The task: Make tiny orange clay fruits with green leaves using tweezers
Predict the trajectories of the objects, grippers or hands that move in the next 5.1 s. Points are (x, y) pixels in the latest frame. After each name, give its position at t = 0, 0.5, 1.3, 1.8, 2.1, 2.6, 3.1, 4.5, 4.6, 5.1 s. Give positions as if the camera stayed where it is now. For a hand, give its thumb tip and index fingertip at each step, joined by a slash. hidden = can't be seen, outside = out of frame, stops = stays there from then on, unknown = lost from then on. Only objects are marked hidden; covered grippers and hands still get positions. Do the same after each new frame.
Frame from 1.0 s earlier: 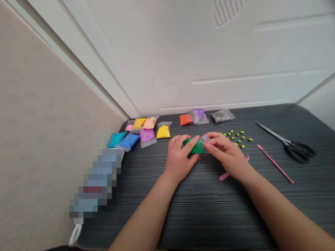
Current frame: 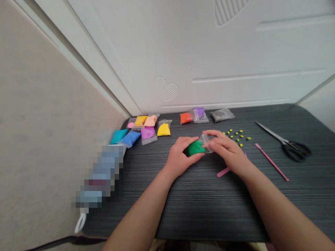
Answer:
bag of green clay: (199, 146) (195, 147) (195, 147) (195, 147) (189, 143) (183, 137) (182, 137) (183, 137) (185, 139) (193, 146)
tiny green clay piece: hidden hidden hidden hidden (210, 141) (217, 139) hidden hidden (208, 158) hidden
left hand: (202, 154)/(199, 139) (192, 143)/(197, 143) (201, 153)/(199, 146) (199, 151)/(197, 146) (192, 144)/(191, 143) (184, 138)/(184, 137) (182, 136)/(182, 136) (183, 136)/(184, 137) (185, 138)/(186, 139) (196, 149)/(195, 144)
right hand: (210, 144)/(203, 147) (208, 145)/(202, 148) (204, 148)/(200, 150) (205, 148)/(202, 152) (213, 140)/(209, 142) (212, 142)/(214, 141) (219, 136)/(213, 135) (213, 150)/(209, 150) (214, 147)/(209, 147) (206, 150)/(202, 148)

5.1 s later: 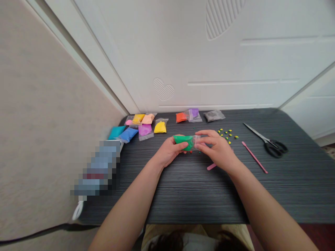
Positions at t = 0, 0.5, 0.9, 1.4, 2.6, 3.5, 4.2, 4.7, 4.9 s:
bag of green clay: (186, 142) (186, 143) (177, 134) (174, 132) stops
left hand: (188, 144)/(187, 140) (189, 144)/(188, 140) (177, 135)/(178, 134) (174, 132)/(174, 132) (171, 130)/(172, 130) stops
right hand: (197, 145)/(193, 144) (196, 145)/(192, 146) (208, 137)/(204, 139) (204, 145)/(202, 149) (203, 142)/(199, 144) (207, 139)/(201, 138) (209, 137)/(206, 136) (208, 141)/(207, 135) (208, 141)/(205, 135)

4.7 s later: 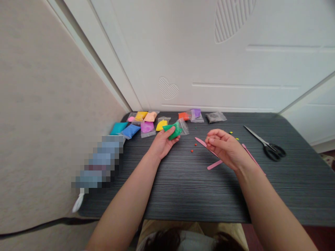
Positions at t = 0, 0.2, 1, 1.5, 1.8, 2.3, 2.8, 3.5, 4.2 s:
bag of green clay: (175, 130) (175, 130) (175, 130) (177, 132) (180, 133) (189, 142) (190, 142) (175, 130) (177, 131)
tiny green clay piece: hidden hidden hidden hidden (199, 157) hidden hidden (200, 153) (202, 143)
left hand: (175, 128)/(175, 128) (175, 128)/(175, 128) (174, 128)/(175, 128) (178, 131)/(177, 129) (180, 132)/(180, 131) (191, 145)/(190, 138) (192, 145)/(191, 138) (175, 129)/(174, 126) (180, 134)/(178, 124)
right hand: (210, 141)/(210, 135) (210, 141)/(208, 135) (217, 135)/(216, 141) (201, 154)/(199, 156) (203, 154)/(199, 151) (200, 146)/(195, 145) (201, 146)/(197, 148) (205, 155)/(199, 156) (204, 145)/(201, 144)

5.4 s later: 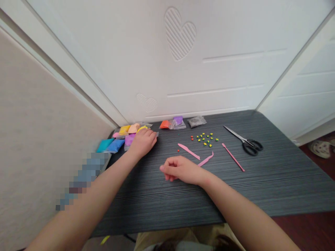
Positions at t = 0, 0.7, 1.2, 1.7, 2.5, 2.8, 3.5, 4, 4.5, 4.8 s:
bag of green clay: (155, 135) (157, 137) (157, 145) (153, 140) (155, 139) (157, 139) (160, 135) stops
left hand: (157, 138)/(158, 136) (152, 133)/(153, 135) (153, 140)/(154, 139) (148, 135)/(150, 134) (150, 135)/(150, 138) (151, 133)/(150, 138) (153, 135)/(149, 129) (156, 140)/(157, 136) stops
right hand: (162, 168)/(167, 175) (162, 174)/(163, 175) (162, 174)/(163, 175) (163, 174)/(163, 175) (163, 174)/(163, 174) (163, 173)/(163, 174) (177, 146)/(174, 150) (178, 149)/(179, 146) (178, 150)/(175, 144) (180, 147)/(178, 148)

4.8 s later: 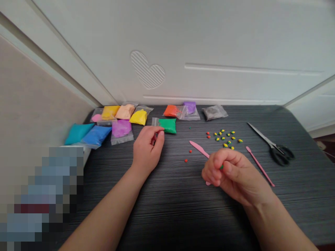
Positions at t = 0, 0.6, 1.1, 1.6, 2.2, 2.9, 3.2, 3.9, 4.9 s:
tiny green clay piece: (222, 167) (205, 169) (198, 170) (197, 169) (197, 169) (197, 169) (197, 169) hidden hidden
tiny orange clay ball: (190, 151) (190, 151) (190, 151) (187, 147) hidden hidden hidden (177, 148) (177, 148)
left hand: (163, 134)/(165, 131) (163, 135)/(166, 133) (188, 151)/(191, 149) (186, 149)/(188, 147) (186, 147)/(182, 147) (181, 149)/(179, 149) (181, 150)/(179, 148) (177, 156)/(178, 145) (172, 151)/(175, 146)
right hand: (223, 167)/(218, 167) (197, 174)/(196, 172) (202, 170)/(199, 163) (208, 165)/(203, 161) (208, 164)/(202, 161) (208, 164)/(203, 160) (208, 164)/(203, 160) (198, 174)/(192, 158) (190, 183)/(186, 162)

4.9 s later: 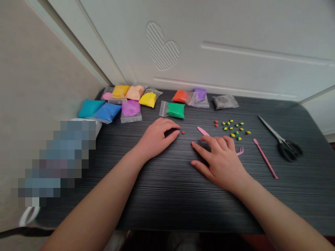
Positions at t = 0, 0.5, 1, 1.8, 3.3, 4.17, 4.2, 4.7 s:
tiny orange clay ball: (183, 132) (183, 132) (183, 132) (183, 132) (183, 132) (185, 132) (186, 133) (194, 142)
left hand: (179, 133)/(182, 129) (179, 132)/(182, 130) (180, 133)/(182, 130) (179, 133)/(181, 130) (178, 131)/(180, 128) (184, 134)/(186, 132) (185, 135)/(187, 133) (193, 141)/(197, 140)
right hand: (195, 165)/(192, 146) (195, 167)/(191, 149) (202, 159)/(199, 146) (196, 162)/(192, 148) (193, 163)/(189, 148) (204, 153)/(199, 141) stops

